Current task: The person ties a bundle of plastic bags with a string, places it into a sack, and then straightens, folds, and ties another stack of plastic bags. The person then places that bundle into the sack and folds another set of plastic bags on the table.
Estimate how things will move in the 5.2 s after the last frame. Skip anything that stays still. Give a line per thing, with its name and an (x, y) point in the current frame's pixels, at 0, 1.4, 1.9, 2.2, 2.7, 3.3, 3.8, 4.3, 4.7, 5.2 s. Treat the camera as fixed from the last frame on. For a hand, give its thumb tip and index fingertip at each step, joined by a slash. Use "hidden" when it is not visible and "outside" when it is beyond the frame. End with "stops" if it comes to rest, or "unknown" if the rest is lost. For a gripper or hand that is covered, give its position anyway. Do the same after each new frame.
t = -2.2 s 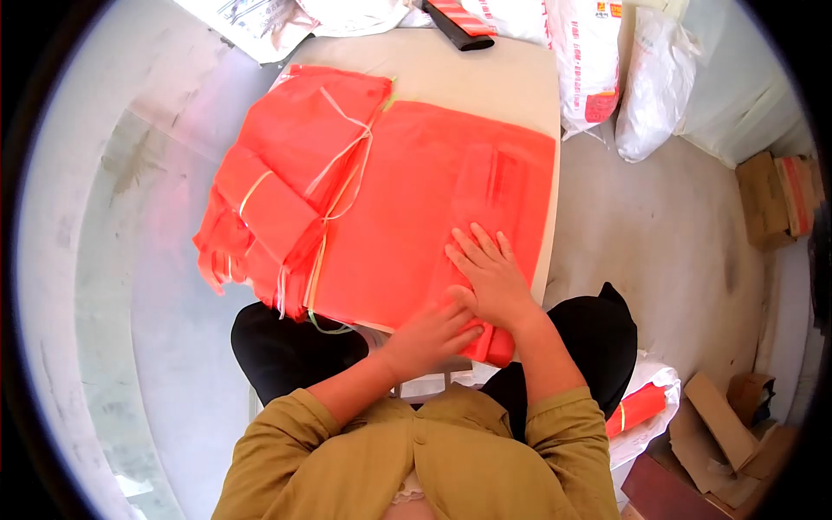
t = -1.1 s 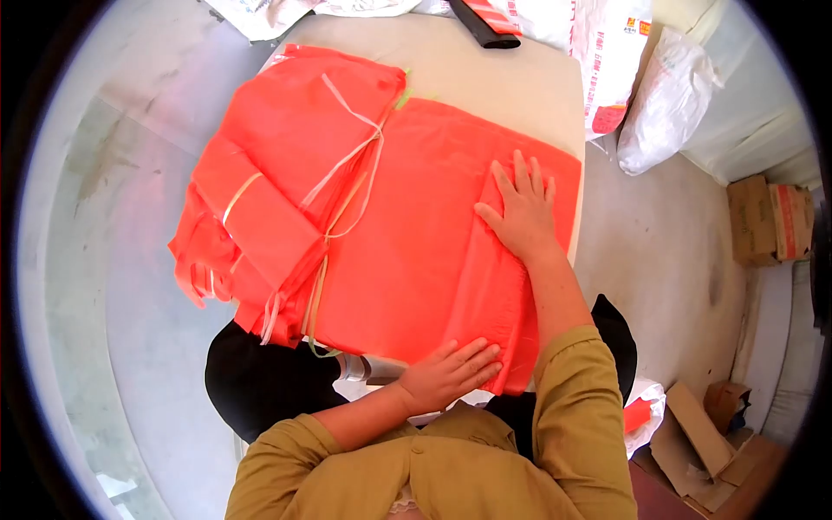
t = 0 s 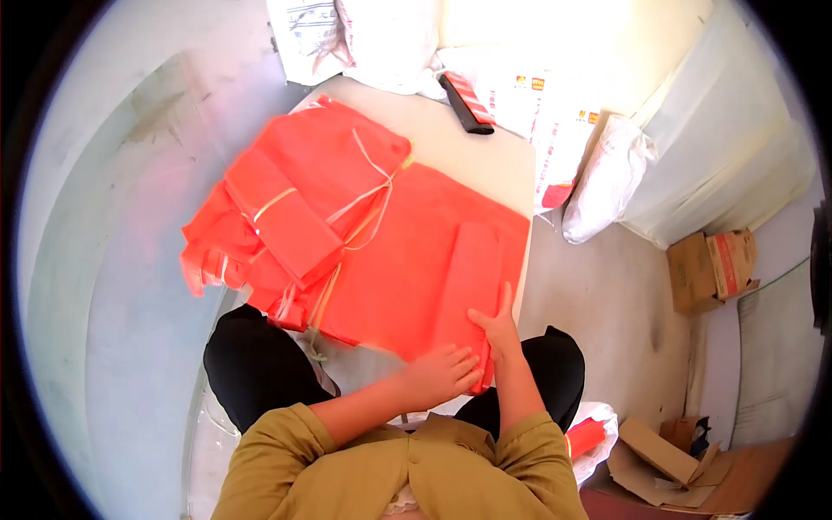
folded bundle of red plastic bags: (468, 302) (446, 301) (476, 318) (467, 318) (471, 315) (452, 297) (451, 300) stops
yellow tying string: (328, 289) (328, 289) (328, 289) (328, 289) (328, 289) (328, 289) (328, 289) (328, 289) (326, 277) (364, 308)
left hand: (458, 388)/(479, 369) (435, 288)/(431, 270) (465, 318)/(469, 296) (458, 314)/(464, 303) (452, 327)/(451, 309) (431, 329)/(427, 284) (409, 349)/(421, 335) (332, 311)/(328, 304) (329, 312)/(325, 299) (369, 328)/(368, 319)
right hand: (472, 310)/(504, 281) (453, 326)/(483, 282) (483, 244)/(490, 236) (482, 249)/(510, 253) (486, 229)/(509, 238) (445, 285)/(445, 259) (441, 344)/(439, 321) (429, 345)/(426, 334) (398, 353)/(396, 345) (370, 341)/(363, 336)

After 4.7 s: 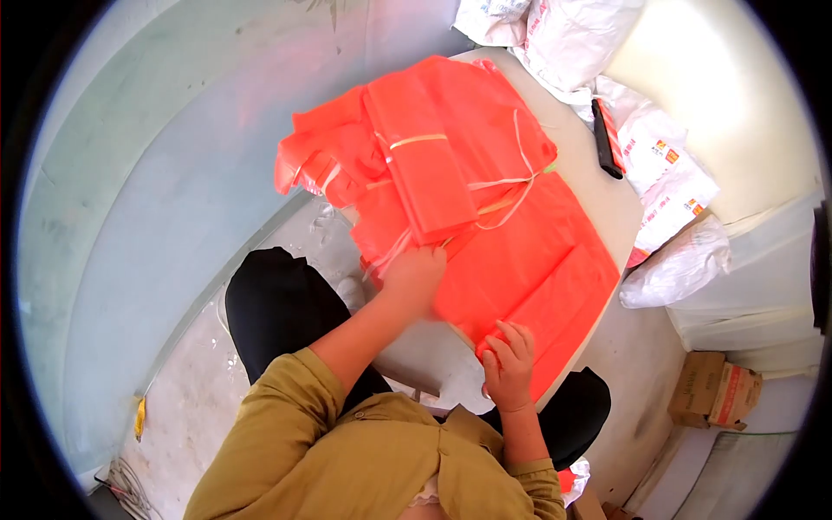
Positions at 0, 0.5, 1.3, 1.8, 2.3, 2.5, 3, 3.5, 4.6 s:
yellow tying string: (446, 242) (484, 294) (494, 341) (486, 351) (469, 356) (476, 339) (482, 344) (521, 316) (604, 289)
left hand: (430, 276)/(432, 262) (477, 314)/(476, 304) (487, 351)/(495, 329) (485, 357)/(487, 328) (461, 360)/(449, 357) (472, 341)/(461, 340) (492, 302)/(481, 324) (526, 278)/(518, 298) (570, 301)/(573, 299)
right hand: (490, 349)/(490, 340) (477, 330)/(465, 319) (510, 386)/(489, 387) (511, 383)/(497, 384) (475, 416)/(469, 413) (486, 403)/(483, 406) (529, 392)/(527, 393) (564, 353)/(562, 359) (594, 306)/(588, 293)

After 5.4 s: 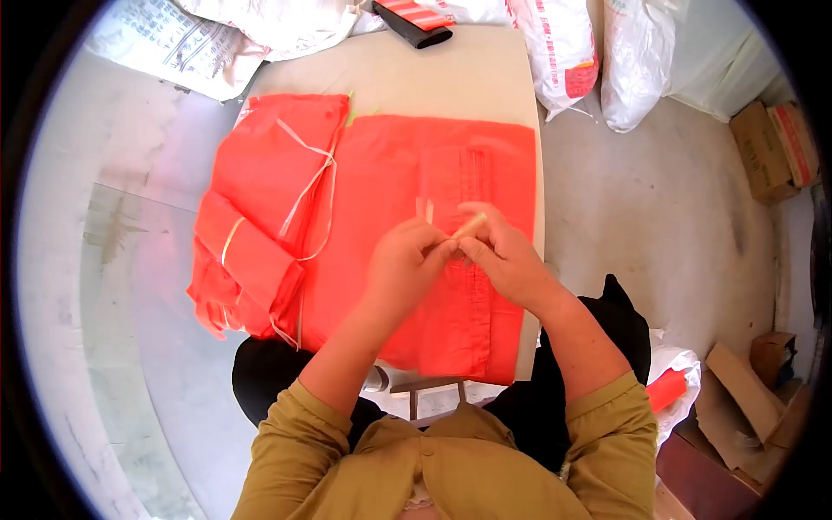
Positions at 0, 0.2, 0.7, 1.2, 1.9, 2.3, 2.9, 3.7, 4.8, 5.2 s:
folded bundle of red plastic bags: (455, 257) (455, 257) (455, 257) (455, 257) (455, 257) (455, 257) (455, 257) (455, 257) (456, 263) (420, 261)
yellow tying string: (459, 234) (460, 241) (464, 257) (455, 252) (449, 257) (469, 261) (460, 247) (455, 253) (460, 262) (414, 266)
left hand: (452, 247)/(445, 249) (450, 242)/(442, 246) (452, 255)/(446, 252) (433, 251)/(413, 253) (433, 253)/(409, 261) (458, 258)/(467, 258) (448, 257)/(447, 256) (447, 260)/(445, 257) (422, 271)/(417, 257) (387, 271)/(419, 269)
right hand: (467, 236)/(455, 224) (475, 248)/(459, 219) (464, 258)/(470, 255) (489, 254)/(495, 262) (459, 247)/(470, 265) (456, 260)/(463, 260) (462, 255)/(464, 256) (465, 253)/(458, 250) (483, 275)/(492, 228) (468, 265)/(460, 225)

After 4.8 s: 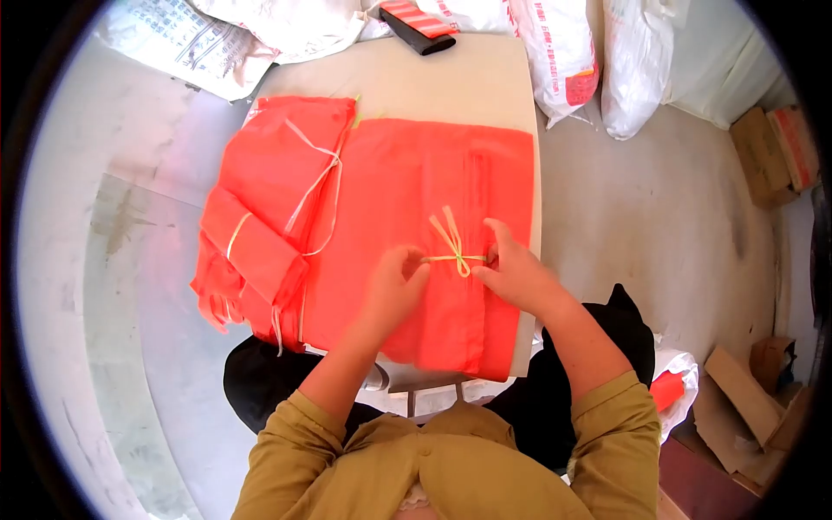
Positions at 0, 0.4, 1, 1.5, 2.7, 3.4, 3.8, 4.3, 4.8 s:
folded bundle of red plastic bags: (455, 261) (416, 260) (429, 284) (601, 385) (638, 418) (653, 412) stops
yellow tying string: (459, 257) (418, 256) (431, 276) (592, 356) (633, 412) (624, 450) stops
left hand: (422, 267)/(417, 254) (388, 264)/(419, 263) (437, 337)/(436, 315) (510, 456)/(527, 422) (420, 378)/(421, 374) (409, 370)/(414, 368) (411, 373)/(417, 366) (417, 370)/(421, 363) (419, 369)/(423, 366)
right hand: (480, 271)/(491, 226) (466, 259)/(459, 221) (438, 288)/(433, 269) (596, 390)/(622, 331) (630, 425)/(651, 424) (502, 351)/(502, 313) (438, 280)/(434, 244) (420, 258)/(412, 222) (415, 260)/(406, 234)

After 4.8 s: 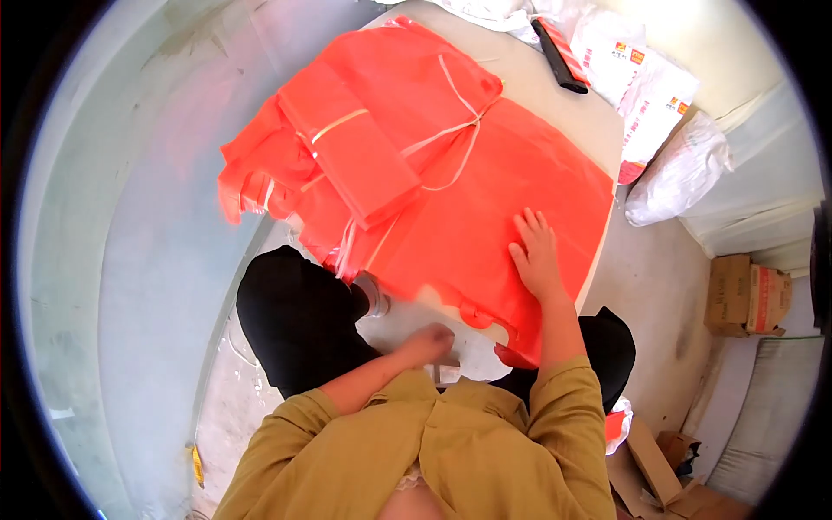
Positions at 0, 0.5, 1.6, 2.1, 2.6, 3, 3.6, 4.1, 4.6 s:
left hand: (452, 339)/(450, 338) (451, 340)/(450, 337) (466, 304)/(477, 290) (464, 300)/(478, 293) (470, 302)/(474, 298) (471, 309)/(471, 307) (484, 290)/(491, 289) (494, 283)/(499, 282) (504, 282)/(510, 280)
right hand: (515, 244)/(517, 219) (479, 327)/(482, 310) (509, 309)/(503, 297) (500, 303)/(496, 290) (485, 334)/(481, 316) (587, 312)/(578, 301) (572, 339)/(573, 323) (576, 335)/(576, 319) (576, 325)/(579, 307)

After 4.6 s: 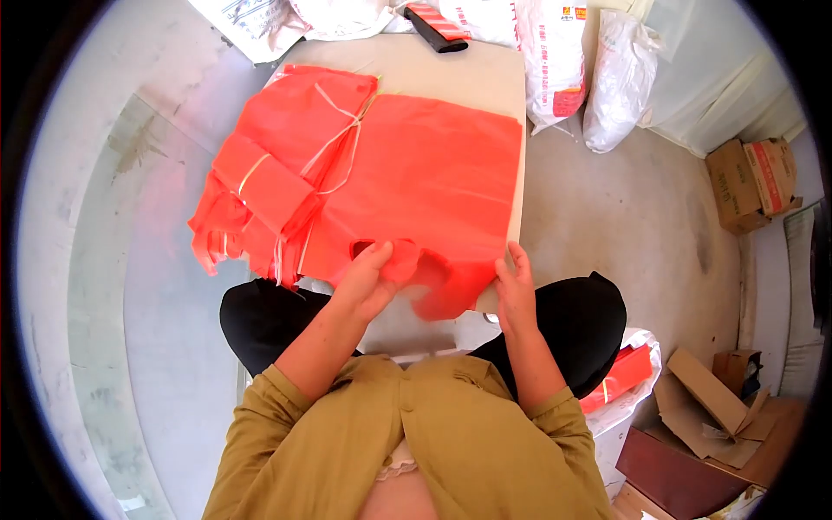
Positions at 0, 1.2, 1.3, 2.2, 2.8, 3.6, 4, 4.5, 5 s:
set of flat red plastic bags with handles: (419, 192) (412, 199) (412, 196) (417, 187) (400, 189) (386, 204) (383, 205) (393, 200) (395, 196)
left hand: (388, 241)/(398, 237) (443, 323)/(456, 291) (446, 309)/(448, 292) (409, 257)/(403, 240) (361, 271)/(359, 264) (316, 271)/(324, 265) (314, 288)/(320, 285) (317, 285)/(329, 278) (308, 289)/(307, 281)
right hand: (499, 260)/(508, 243) (481, 290)/(468, 283) (491, 271)/(479, 262) (466, 265)/(459, 239) (412, 297)/(403, 257) (402, 288)/(386, 260) stops

